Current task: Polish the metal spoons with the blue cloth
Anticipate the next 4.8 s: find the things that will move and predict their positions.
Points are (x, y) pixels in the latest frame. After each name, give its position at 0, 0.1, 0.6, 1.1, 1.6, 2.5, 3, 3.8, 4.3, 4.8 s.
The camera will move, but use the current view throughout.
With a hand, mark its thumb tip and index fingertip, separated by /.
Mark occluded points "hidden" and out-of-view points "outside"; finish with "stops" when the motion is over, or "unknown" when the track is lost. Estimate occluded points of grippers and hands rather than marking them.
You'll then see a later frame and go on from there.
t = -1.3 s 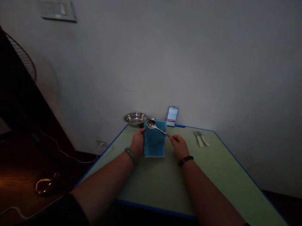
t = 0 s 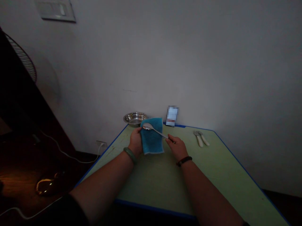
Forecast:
long metal spoon: (158, 132) (158, 133) (158, 131) (157, 131) (160, 129) (156, 132) (160, 128) (157, 133) (158, 130) (163, 129)
left hand: (145, 128)/(153, 126) (145, 127)/(152, 126) (147, 128)/(155, 128) (150, 131)/(154, 126) (153, 134)/(158, 130) (147, 130)/(155, 126) (146, 130)/(153, 126) stops
right hand: (167, 139)/(167, 135) (166, 139)/(167, 136) (165, 140)/(162, 141) (164, 141)/(161, 145) (164, 140)/(162, 142) (163, 142)/(160, 140) (167, 138)/(165, 139) (168, 141)/(167, 143) (168, 139)/(167, 141) (173, 139)/(172, 141)

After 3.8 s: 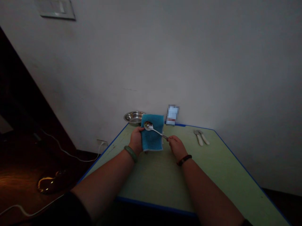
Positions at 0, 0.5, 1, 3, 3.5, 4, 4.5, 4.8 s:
long metal spoon: (157, 132) (158, 129) (163, 128) hidden (163, 128) (162, 129) (160, 130) (162, 128)

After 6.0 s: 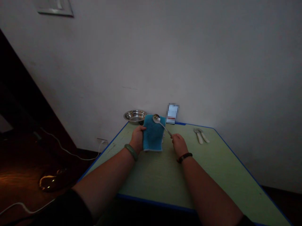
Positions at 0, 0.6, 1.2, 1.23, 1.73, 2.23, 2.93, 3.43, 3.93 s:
left hand: (147, 128)/(153, 124) (146, 128)/(152, 123) (150, 133)/(156, 124) stops

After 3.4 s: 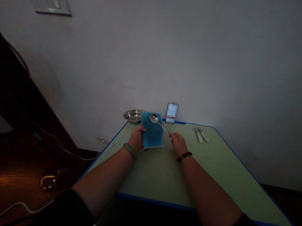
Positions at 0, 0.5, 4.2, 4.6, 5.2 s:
right hand: (171, 135)/(170, 138) (171, 135)/(169, 138) (171, 134)/(169, 137) (171, 133)/(169, 134) (168, 134)/(167, 129)

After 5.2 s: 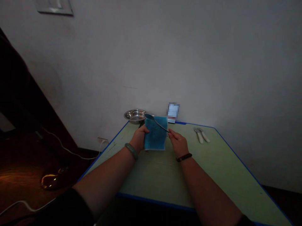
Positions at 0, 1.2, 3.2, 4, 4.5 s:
right hand: (169, 134)/(167, 130) (171, 133)/(169, 136) (172, 132)/(171, 134) stops

